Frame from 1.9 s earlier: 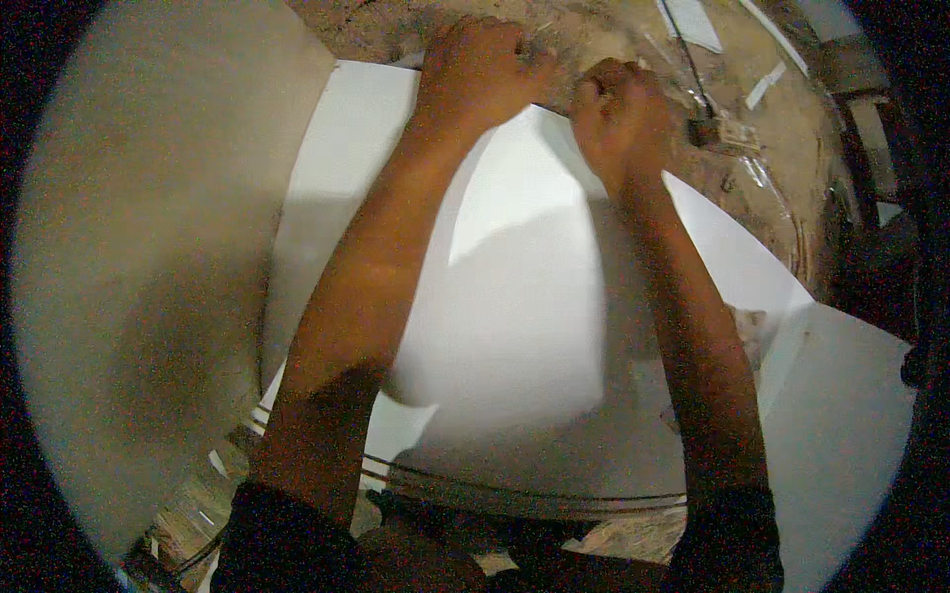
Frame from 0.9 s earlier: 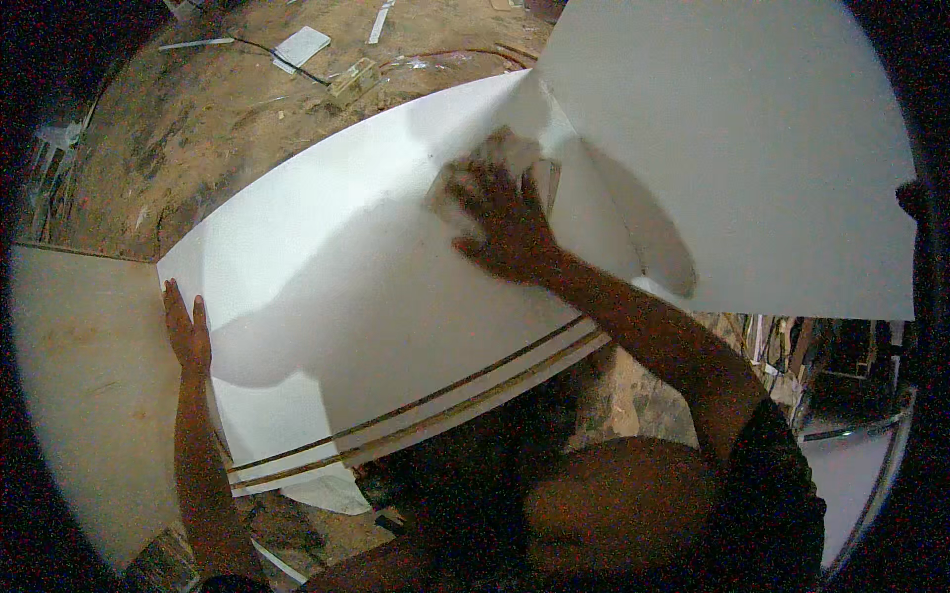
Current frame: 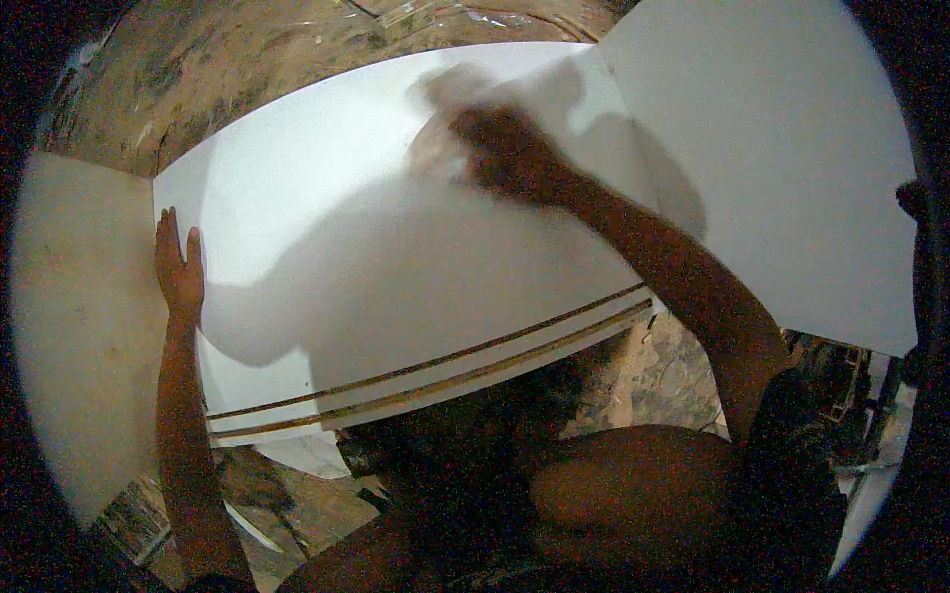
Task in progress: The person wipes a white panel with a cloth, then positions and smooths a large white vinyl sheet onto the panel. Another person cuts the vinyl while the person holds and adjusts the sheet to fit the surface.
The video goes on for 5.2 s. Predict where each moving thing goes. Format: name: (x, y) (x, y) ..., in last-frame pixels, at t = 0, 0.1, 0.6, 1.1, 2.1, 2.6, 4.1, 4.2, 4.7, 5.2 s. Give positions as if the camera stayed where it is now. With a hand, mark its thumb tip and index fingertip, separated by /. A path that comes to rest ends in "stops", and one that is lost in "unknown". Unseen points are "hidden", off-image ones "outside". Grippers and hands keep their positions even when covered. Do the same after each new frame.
stained off-white cloth: (457, 133) (534, 79) (314, 276) (480, 80) (598, 127) (584, 85) (435, 298) (516, 275) (631, 155) (490, 101)
left hand: (191, 230)/(170, 208) (189, 231)/(169, 210) (189, 224)/(169, 205) (192, 230)/(172, 208) (185, 231)/(167, 211) (185, 231)/(168, 212) (196, 211)/(177, 192) (196, 211)/(177, 191) (192, 212)/(175, 193) (203, 218)/(183, 200)
right hand: (457, 163)/(433, 147) (501, 91)/(495, 73) (358, 340)/(316, 325) (401, 83)/(433, 46) (590, 169)/(590, 127) (597, 119)/(585, 95) (497, 345)/(467, 309) (556, 328)/(531, 290) (679, 122)/(672, 111) (553, 117)/(553, 105)

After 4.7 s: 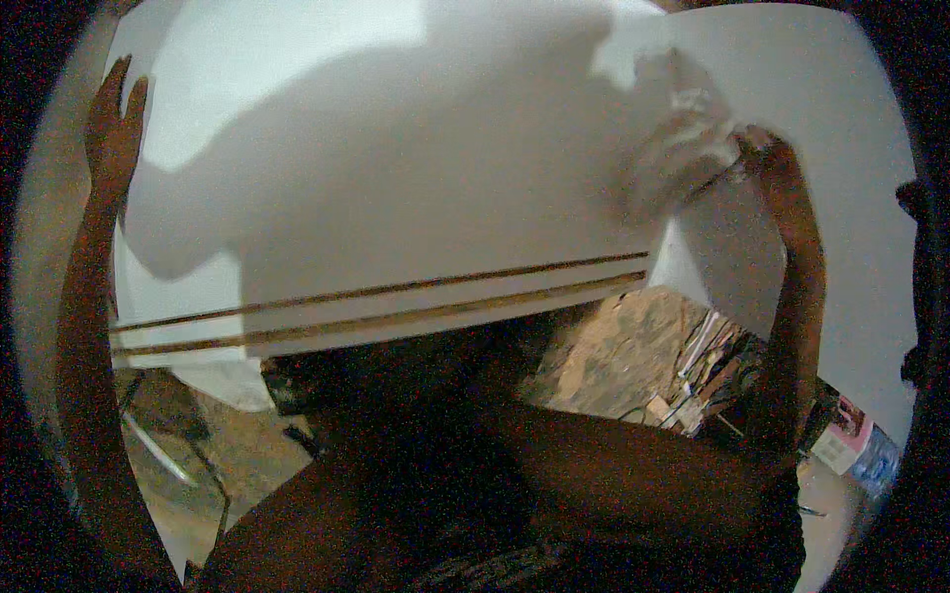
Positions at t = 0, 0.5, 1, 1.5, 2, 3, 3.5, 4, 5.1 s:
stained off-white cloth: (680, 145) (557, 33) hidden (473, 319) (588, 127) (607, 23) (628, 102) (629, 33) (234, 263)
left hand: (137, 81)/(124, 57) (147, 89)/(130, 65) (144, 91)/(127, 68) (141, 92)/(123, 70) (141, 99)/(123, 76) (135, 97)/(122, 75) (134, 105)/(120, 82) (139, 93)/(127, 67) (148, 87)/(137, 60)
right hand: (735, 137)/(728, 122) (607, 71)/(607, 59) (723, 42)/(728, 42) (478, 273)/(487, 248) (618, 93)/(660, 66) (600, 55)/(617, 19) (621, 228)/(645, 176) (616, 28)/(646, 12) (245, 297)/(189, 272)

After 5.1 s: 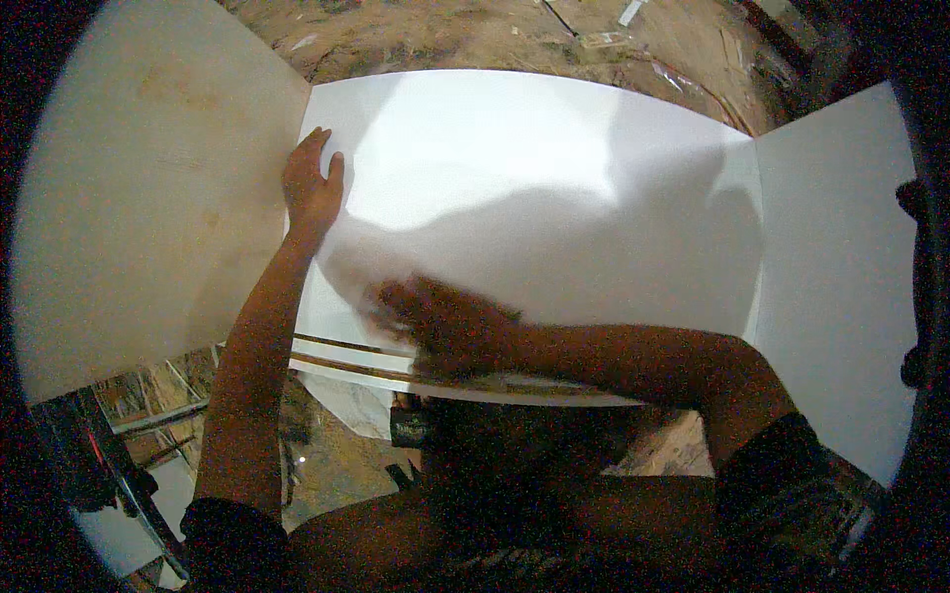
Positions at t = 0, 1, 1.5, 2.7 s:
stained off-white cloth: (408, 314) (723, 216) (712, 313) (416, 287)
right hand: (409, 341)/(371, 310) (724, 212)/(732, 177) (721, 304)/(744, 255) (384, 296)/(366, 271)

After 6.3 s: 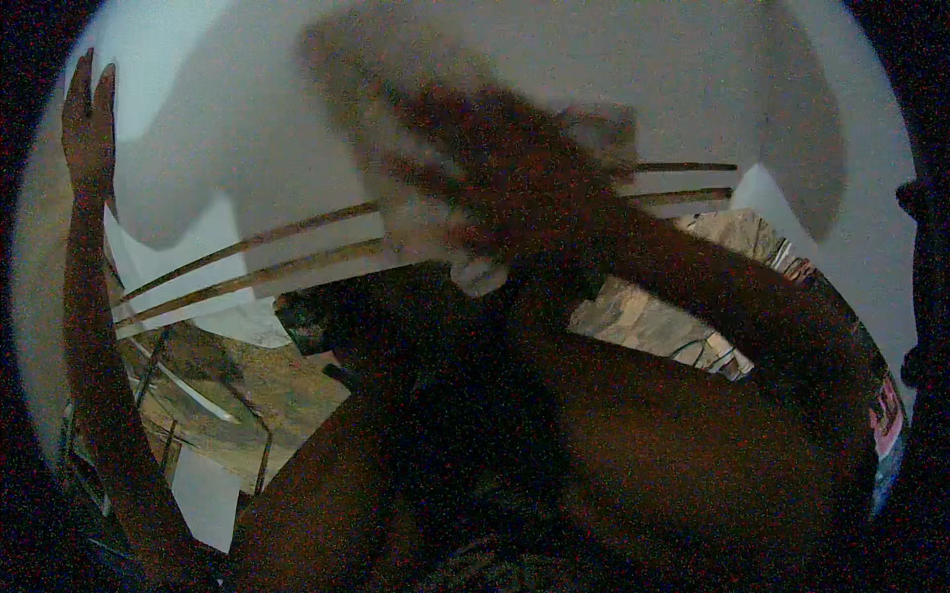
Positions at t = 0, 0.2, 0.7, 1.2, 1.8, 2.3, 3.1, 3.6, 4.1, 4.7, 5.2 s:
stained off-white cloth: (445, 148) (458, 143) (617, 92) (641, 10) outside outside outside (178, 25) outside outside (131, 29)
left hand: (102, 82)/(99, 51) (110, 71)/(92, 53) (130, 96)/(97, 77) (351, 39)/outside unknown
right hand: (481, 176)/(436, 115) (479, 168)/(413, 112) (606, 156)/(634, 89) (650, 38)/outside outside outside unknown

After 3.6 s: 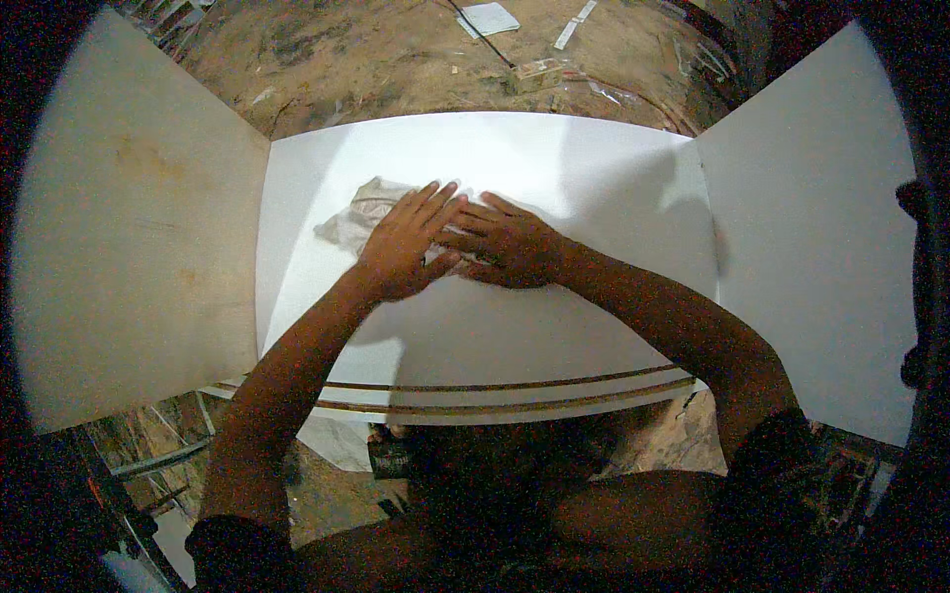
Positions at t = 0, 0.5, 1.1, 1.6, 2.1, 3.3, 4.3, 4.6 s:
stained off-white cloth: (389, 222) (427, 191) (439, 181) (328, 185) (303, 211) stops
left hand: (458, 255)/(459, 198) (461, 179)/(449, 131) (463, 171)/(450, 128) (332, 181)/(318, 146) (302, 210)/(285, 176) (297, 211)/(286, 178) unknown
right hand: (467, 273)/(438, 235) (542, 262)/(528, 224) (550, 252)/(536, 215) (548, 249)/(539, 212) (553, 245)/(544, 210) stops

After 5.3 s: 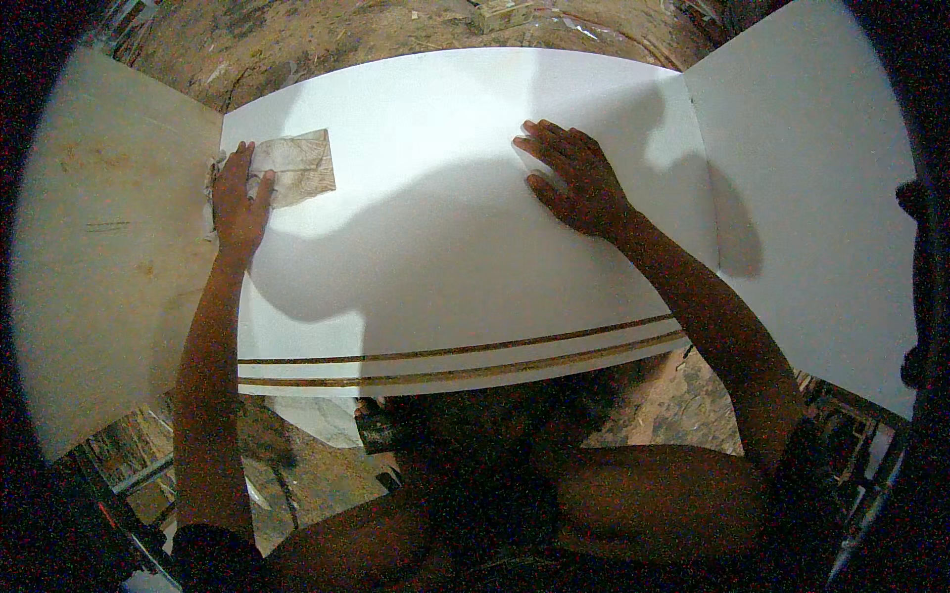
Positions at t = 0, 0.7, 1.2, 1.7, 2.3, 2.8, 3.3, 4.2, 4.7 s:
stained off-white cloth: (273, 175) (271, 176) (268, 176) (265, 176) (262, 178) (261, 178) (262, 215) (270, 289) (296, 279)
right hand: (536, 177)/(521, 142) (531, 179)/(518, 140) (530, 179)/(516, 139) (527, 180)/(513, 139) (523, 179)/(510, 141) (520, 180)/(508, 141) (519, 181)/(505, 140) (560, 294)/(552, 250) (545, 279)/(540, 223)

